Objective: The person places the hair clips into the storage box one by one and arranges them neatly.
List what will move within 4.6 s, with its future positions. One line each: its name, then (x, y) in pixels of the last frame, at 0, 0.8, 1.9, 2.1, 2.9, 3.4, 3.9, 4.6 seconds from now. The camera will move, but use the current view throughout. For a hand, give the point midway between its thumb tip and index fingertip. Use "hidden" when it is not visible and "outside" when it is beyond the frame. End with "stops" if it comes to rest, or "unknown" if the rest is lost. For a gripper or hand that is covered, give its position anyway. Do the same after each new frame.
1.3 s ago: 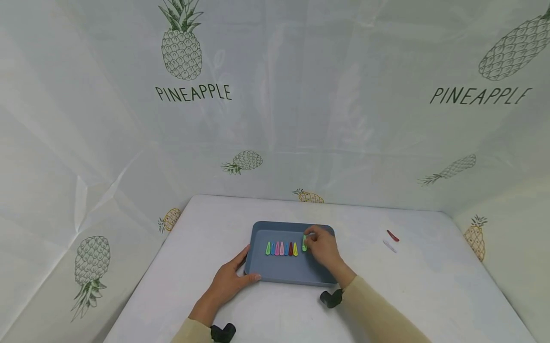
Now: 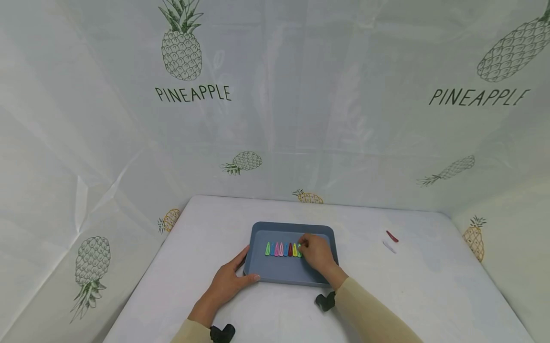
dark red hair clip: (392, 236) (392, 236) (392, 236) (392, 236) (397, 232) (396, 232) (386, 229) (363, 225)
right hand: (301, 249) (302, 244) (382, 224) (397, 225) (400, 235) (399, 235) (393, 228) (368, 224)

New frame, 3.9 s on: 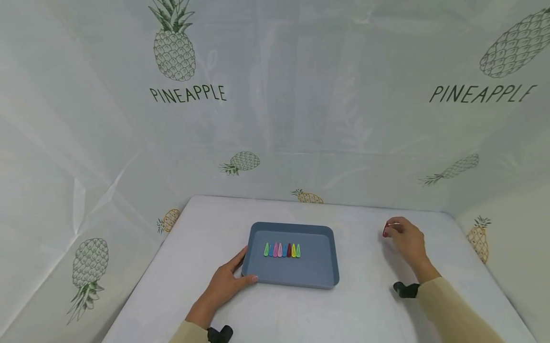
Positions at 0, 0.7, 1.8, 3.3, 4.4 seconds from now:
dark red hair clip: (386, 230) (362, 226) (315, 233) (302, 251) (302, 252)
right hand: (393, 229) (368, 225) (319, 230) (305, 250) (304, 248)

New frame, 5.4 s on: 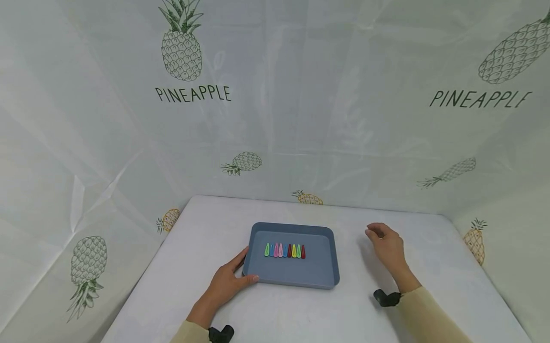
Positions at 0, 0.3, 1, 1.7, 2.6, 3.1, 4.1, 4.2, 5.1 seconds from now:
pale lavender hair clip: (388, 249) (388, 249) (388, 249) (391, 247) (390, 247) (388, 247) (343, 232) (336, 232) (309, 247)
right hand: (372, 231) (394, 237) (392, 237) (400, 245) (395, 250) (397, 246) (347, 229) (340, 230) (313, 244)

